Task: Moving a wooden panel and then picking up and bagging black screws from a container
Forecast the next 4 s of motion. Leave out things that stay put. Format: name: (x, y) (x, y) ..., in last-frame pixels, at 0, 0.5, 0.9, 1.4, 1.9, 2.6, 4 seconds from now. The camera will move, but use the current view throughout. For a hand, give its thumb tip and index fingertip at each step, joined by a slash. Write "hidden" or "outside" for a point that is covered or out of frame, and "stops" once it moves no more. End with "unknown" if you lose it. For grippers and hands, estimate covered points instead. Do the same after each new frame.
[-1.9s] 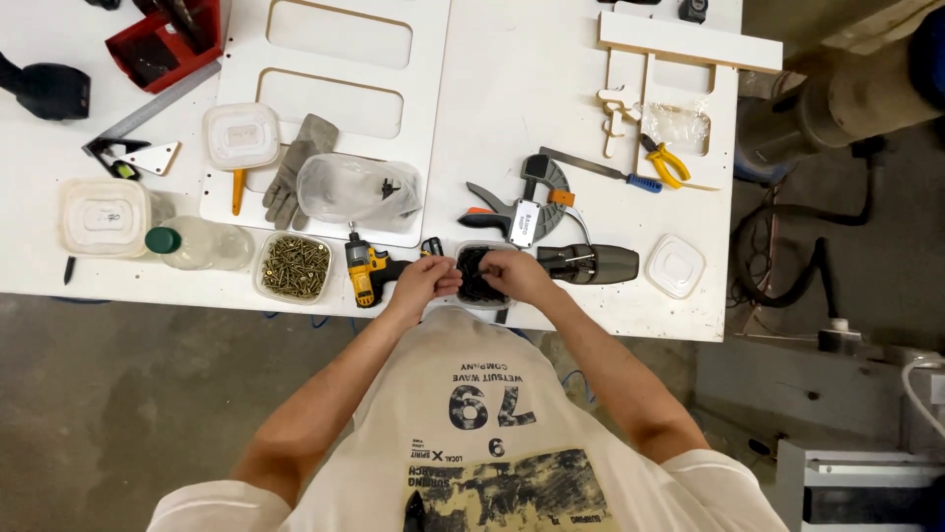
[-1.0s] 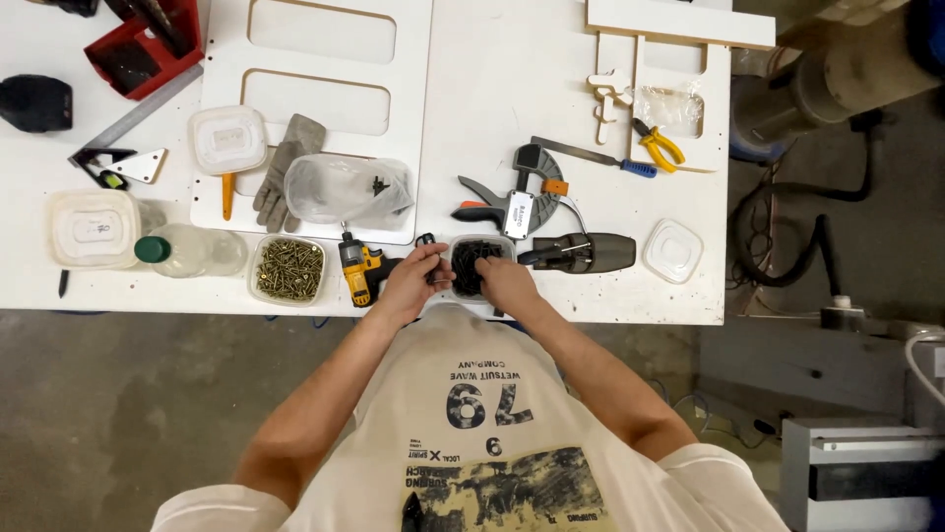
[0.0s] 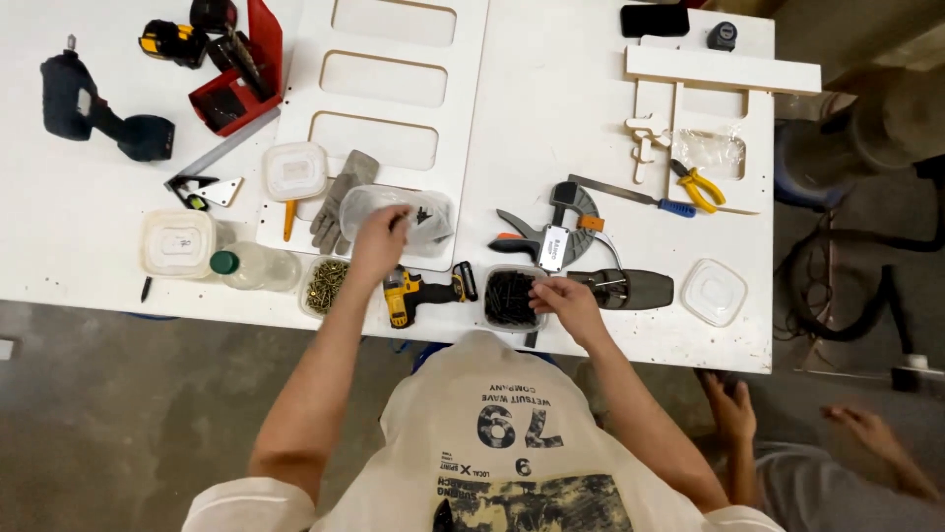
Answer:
handful of black screws: hidden hidden hidden hidden hidden (495, 304) (469, 296)
left hand: (411, 222)/(415, 214) (431, 222)/(408, 213) (441, 254)/(449, 230) (469, 327)/(477, 317) (472, 303)/(479, 296) (495, 279)/(514, 284) (461, 276)/(486, 276)
right hand: (537, 287)/(533, 282) (546, 308)/(541, 301) (534, 310)/(533, 298) (502, 297)/(504, 275) (525, 294)/(524, 282) (514, 300)/(514, 286) (517, 304)/(514, 295)

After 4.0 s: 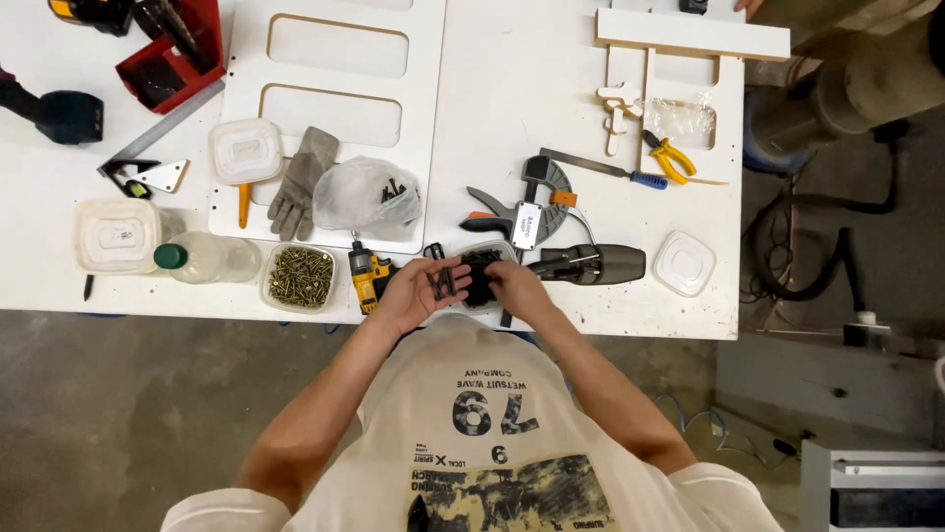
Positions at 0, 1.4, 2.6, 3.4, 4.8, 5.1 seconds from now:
left hand: (431, 261)/(458, 260) (416, 232)/(403, 270) (385, 186)/(381, 197) (387, 187)/(383, 198) (395, 192)/(399, 190) (392, 193)/(395, 190)
right hand: (492, 285)/(488, 276) (513, 270)/(511, 271) (509, 272)/(507, 274) (509, 272)/(507, 273) (515, 265)/(515, 270) (514, 263)/(516, 269)

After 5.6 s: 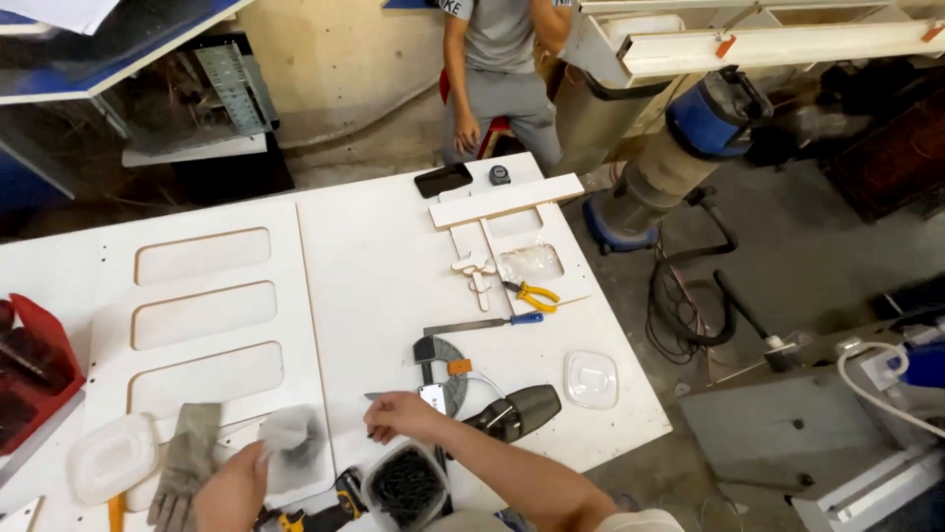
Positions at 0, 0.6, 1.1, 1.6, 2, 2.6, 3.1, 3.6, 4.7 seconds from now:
translucent plastic bag: (292, 446) (351, 381) (388, 368) (358, 373) (358, 376) (364, 362) (368, 368) (307, 450) (224, 449)
left hand: (272, 466)/(256, 434) (282, 381)/(291, 381) (388, 398)/(347, 346) (388, 390)/(346, 344) (389, 394)/(344, 345) (354, 377)/(350, 352) (329, 363)/(336, 359) (215, 448)/(217, 456) (203, 485)/(214, 469)
right hand: (365, 419)/(369, 426) (366, 364)/(361, 368) (375, 347)/(385, 335) (356, 355)/(354, 336) (360, 356)/(351, 349) (361, 338)/(367, 341) (379, 341)/(378, 337) (344, 435)/(338, 388) (389, 354)/(394, 341)

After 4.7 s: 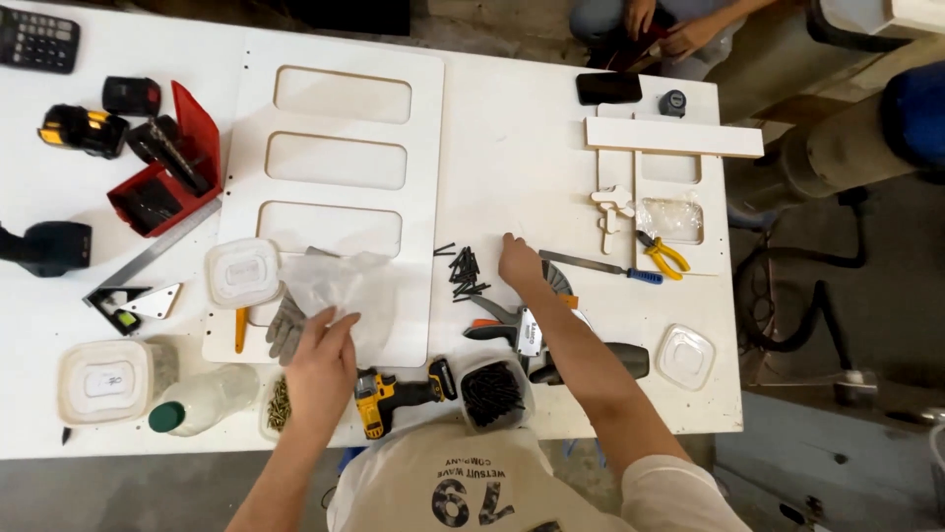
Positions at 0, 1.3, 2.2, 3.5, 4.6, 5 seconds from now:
translucent plastic bag: (340, 293) (361, 318) (348, 317) (348, 317) (354, 315) (357, 318)
handful of black screws: hidden hidden (506, 312) (490, 310) (464, 316) (431, 321)
left hand: (344, 331)/(356, 321) (410, 326)/(410, 313) (457, 258)/(442, 256) (445, 245)/(437, 246) (425, 316)/(403, 311) (410, 338)/(408, 319)
right hand: (499, 257)/(507, 245) (463, 236)/(475, 230) (522, 294)/(501, 294) (538, 283)/(483, 290) (452, 305)/(450, 306) (415, 317)/(419, 313)

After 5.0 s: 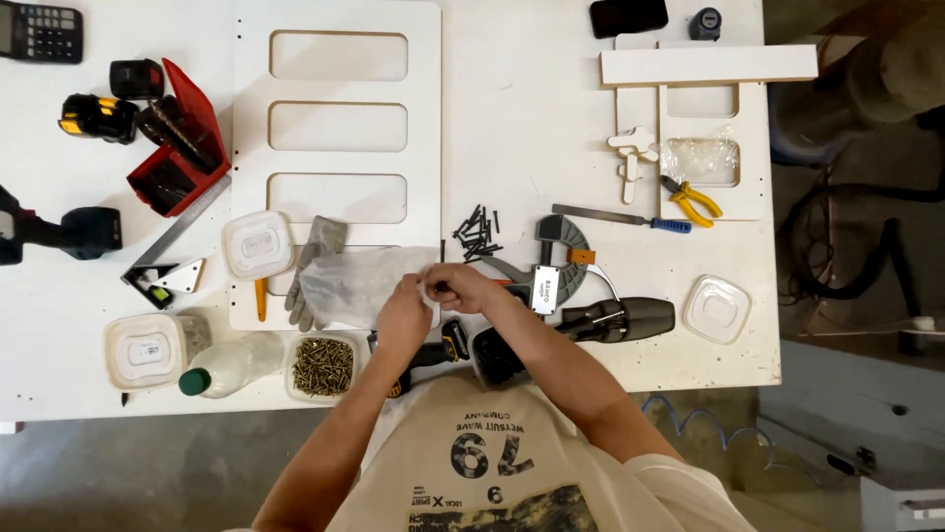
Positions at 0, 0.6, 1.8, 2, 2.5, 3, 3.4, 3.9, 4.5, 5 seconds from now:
translucent plastic bag: (369, 287) (416, 298) (412, 285) (412, 285) (412, 285) (412, 285) (404, 290) (413, 296) (438, 308) (438, 308)
handful of black screws: hidden hidden (512, 256) (515, 269) (504, 265) (491, 266) (477, 288) hidden hidden hidden
left hand: (422, 304)/(419, 286) (401, 288)/(404, 290) (452, 241)/(460, 235) (453, 235)/(458, 233) (479, 261)/(471, 246) (478, 267)/(470, 257) (446, 291)/(440, 279) (440, 313)/(439, 304) (438, 246)/(436, 246) (445, 249)/(439, 239)
right hand: (425, 284)/(429, 279) (418, 293)/(415, 292) (512, 248)/(506, 233) (519, 255)/(504, 249) (548, 235)/(496, 237) (536, 238)/(485, 241) (466, 274)/(460, 278) (431, 305)/(429, 308) (473, 247)/(469, 239) (481, 250)/(485, 242)

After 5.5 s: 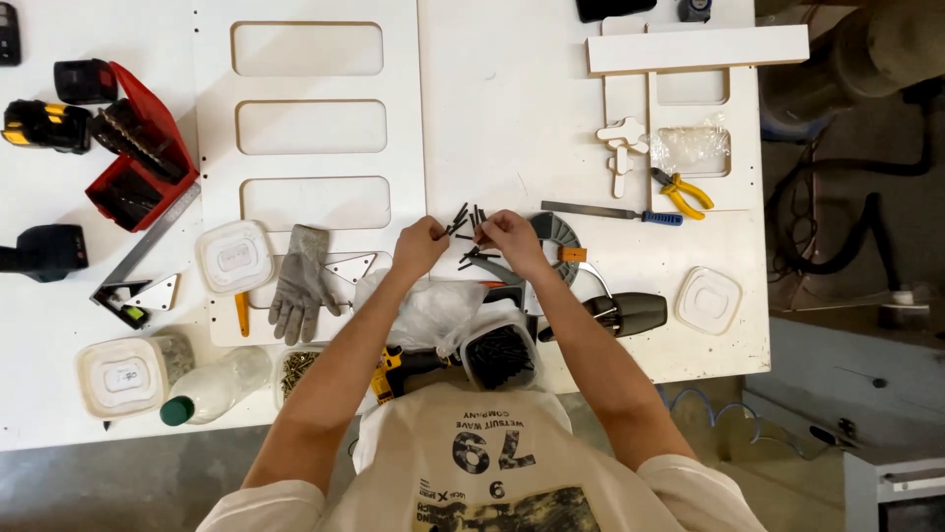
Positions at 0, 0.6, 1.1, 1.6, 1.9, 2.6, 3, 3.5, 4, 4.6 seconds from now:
translucent plastic bag: (428, 312) (428, 312) (428, 312) (428, 312) (428, 312) (428, 312) (418, 299) (413, 295) (428, 306) (428, 306)
handful of black screws: (480, 225) (472, 245) (477, 249) (488, 251) (498, 247) (485, 252) (496, 290) hidden hidden hidden
left hand: (446, 242)/(441, 237) (464, 252)/(458, 242) (466, 254)/(465, 246) (459, 217)/(450, 212) (460, 217)/(453, 216) (481, 266)/(470, 261) (450, 314)/(441, 312) (420, 310)/(419, 305) (431, 235)/(426, 234) (463, 230)/(453, 225)
right hand: (481, 226)/(482, 226) (483, 251)/(476, 236) (485, 248)/(477, 236) (493, 247)/(489, 237) (509, 238)/(493, 233) (505, 245)/(483, 240) (491, 274)/(482, 278) (417, 298)/(413, 301) (467, 219)/(484, 216) (489, 222)/(490, 218)

